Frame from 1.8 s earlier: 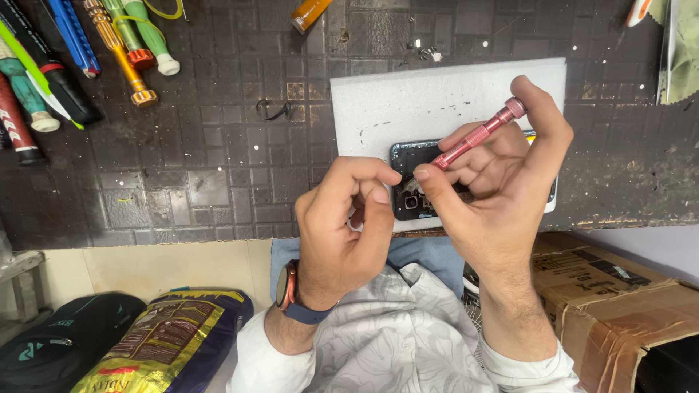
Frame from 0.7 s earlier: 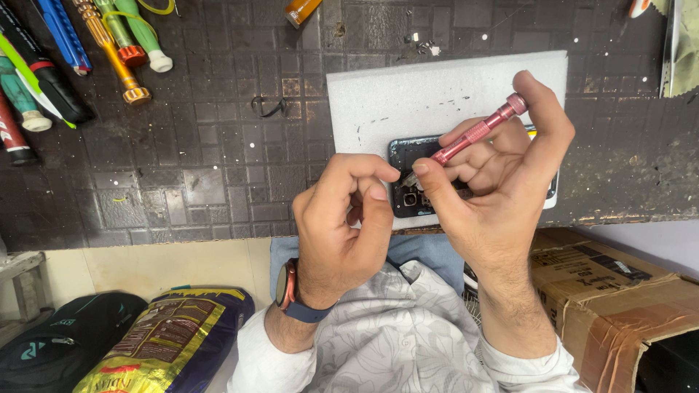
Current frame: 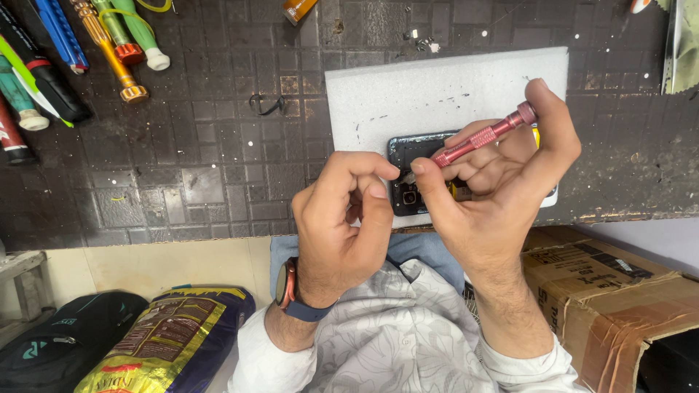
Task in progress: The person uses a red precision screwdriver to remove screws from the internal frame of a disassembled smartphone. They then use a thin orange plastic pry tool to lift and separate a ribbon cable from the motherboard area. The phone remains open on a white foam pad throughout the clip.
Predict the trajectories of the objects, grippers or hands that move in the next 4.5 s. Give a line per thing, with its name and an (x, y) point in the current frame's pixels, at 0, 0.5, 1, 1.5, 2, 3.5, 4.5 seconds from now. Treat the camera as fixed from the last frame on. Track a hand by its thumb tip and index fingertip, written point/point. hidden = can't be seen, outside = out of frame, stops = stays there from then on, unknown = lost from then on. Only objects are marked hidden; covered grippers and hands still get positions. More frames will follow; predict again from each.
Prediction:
red precision screwdriver: (479, 140) (423, 223) (438, 204) (434, 231) (404, 192) hidden (444, 222)
left hand: (377, 180)/(386, 168) (375, 178)/(384, 169) (371, 176)/(377, 164) (369, 174)/(373, 161) (366, 176)/(359, 149) stops
right hand: (423, 161)/(537, 107) (400, 242)/(423, 240) (439, 220)/(438, 197) (417, 242)/(399, 212) (361, 219)/(400, 194) (400, 213)/(414, 185) (404, 216)/(406, 202)

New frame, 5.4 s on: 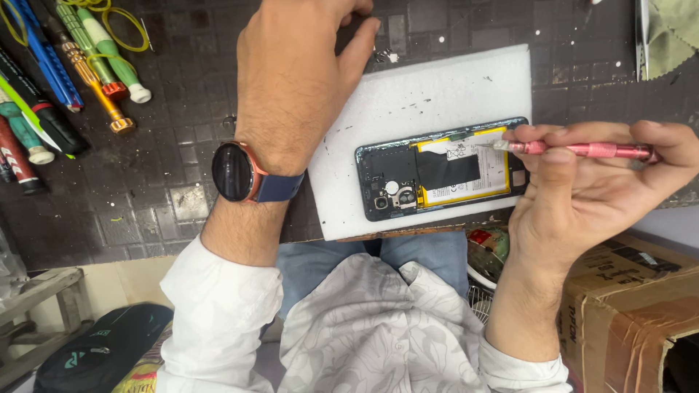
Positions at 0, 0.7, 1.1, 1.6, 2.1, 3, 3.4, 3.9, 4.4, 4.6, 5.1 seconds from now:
red precision screwdriver: (579, 150) (580, 146) (581, 147) (618, 146) (622, 169) (550, 289) (553, 300) (560, 262) (487, 158) (472, 153) (454, 152)
left hand: (369, 27)/(359, 9) (368, 18)/(345, 24) (358, 18)/(337, 23) (312, 70)/(313, 84) (393, 222)/(400, 237) (414, 241)/(418, 251) (419, 240)/(417, 249) (388, 231)/(408, 228) (323, 164)/(341, 172) stops
right hand: (580, 159)/(661, 148) (593, 147)/(669, 139) (596, 145)/(669, 140) (620, 150)/(670, 142) (591, 172)/(670, 158) (471, 278)/(519, 252) (467, 287)/(510, 260) (493, 243)/(531, 215) (441, 163)/(570, 156) (431, 158)/(542, 152) (419, 153)/(498, 139)

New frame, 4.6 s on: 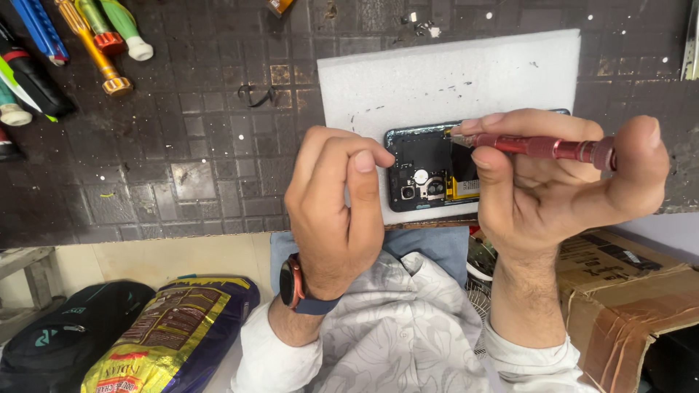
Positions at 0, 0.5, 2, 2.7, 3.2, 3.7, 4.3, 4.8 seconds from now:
red precision screwdriver: (530, 145) (513, 143) (509, 136) (501, 125) (631, 92) (627, 95) (626, 95) (621, 96)
left hand: (363, 149)/(378, 159) (364, 150)/(378, 157) (367, 147)/(381, 154) (435, 217)/(411, 116) (439, 222)/(404, 107) outside outside outside
right hand: (473, 148)/(627, 150) (463, 141)/(584, 133) (502, 143)/(549, 127) (480, 132)/(511, 86) (642, 93)/(696, 62) (641, 92)/(680, 64) (644, 92)/(683, 62) (645, 94)/(678, 65)

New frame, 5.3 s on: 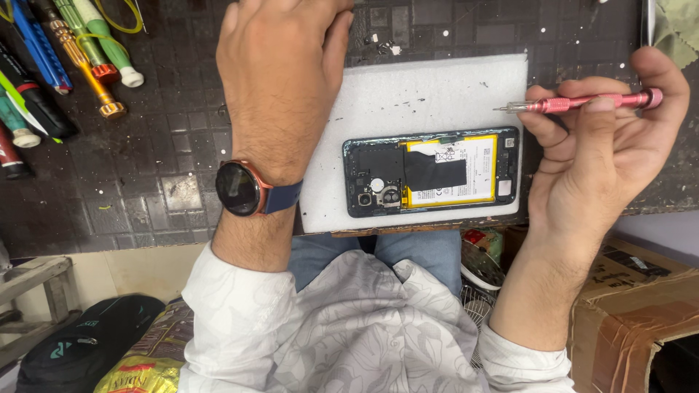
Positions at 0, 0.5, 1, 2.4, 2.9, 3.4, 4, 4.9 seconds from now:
left hand: (339, 19)/(339, 11) (343, 14)/(330, 24) (296, 10)/(291, 35) outside/(188, 42) outside/(183, 51) outside/(182, 55) outside/(183, 52) (327, 36)/(313, 56)

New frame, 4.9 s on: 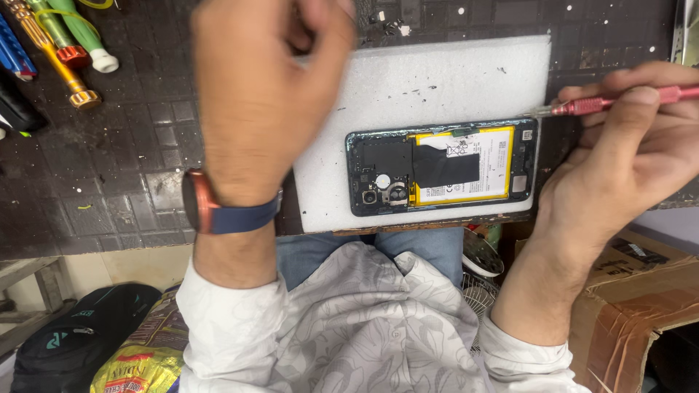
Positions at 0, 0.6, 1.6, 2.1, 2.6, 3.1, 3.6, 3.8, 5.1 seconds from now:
red precision screwdriver: (620, 100) (535, 100) (534, 100) (539, 97) (539, 98) (540, 97) (545, 97) (547, 98) (626, 95)
orange ribbon cable: hidden hidden hidden (496, 179) (474, 192) (488, 184) (522, 89) (510, 84) hidden
left hand: (327, 12)/(312, 35) (371, 51)/(351, 48) unknown
right hand: (624, 94)/(661, 75) (534, 108)/(576, 83) (533, 109)/(580, 81) (540, 109)/(583, 78) (537, 109)/(581, 81) (539, 110)/(586, 79) (573, 115)/(584, 78) (596, 127)/(586, 76) (667, 106)/(646, 81)

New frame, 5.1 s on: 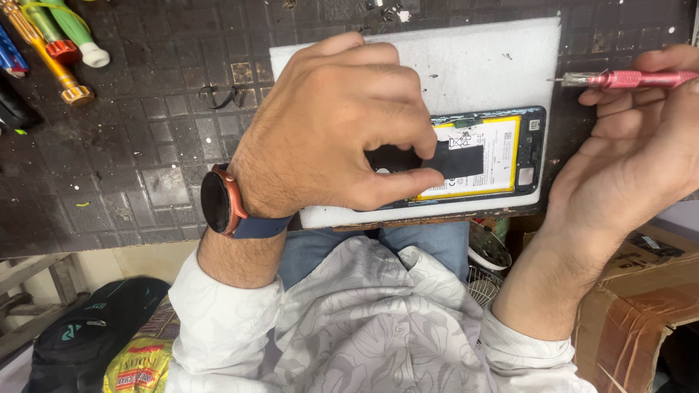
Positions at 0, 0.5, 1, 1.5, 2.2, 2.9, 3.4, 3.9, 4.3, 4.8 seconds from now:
red precision screwdriver: (644, 80) (640, 82) (641, 87) (628, 143) (628, 144) (629, 130) stops
orange ribbon cable: hidden hidden hidden (485, 80) (494, 128) (500, 58) (512, 64) (511, 61) (445, 26) hidden
left hand: (432, 182)/(408, 157) (432, 143)/(396, 130) (423, 131)/(403, 124) (420, 117)/(409, 112) (398, 127)/(415, 127) (396, 97)/(429, 85) (399, 97)/(426, 86) (402, 94)/(426, 86) (379, 60)/(408, 35) (339, 11)/outside
right hand: (690, 91)/(667, 64) (688, 93)/(668, 66) (684, 95)/(668, 67) (681, 98)/(668, 71) (680, 96)/(672, 70) (678, 95)/(677, 70) (677, 96)/(678, 70) (674, 96)/(679, 70) (673, 96)/(681, 70) (675, 95)/(686, 69)

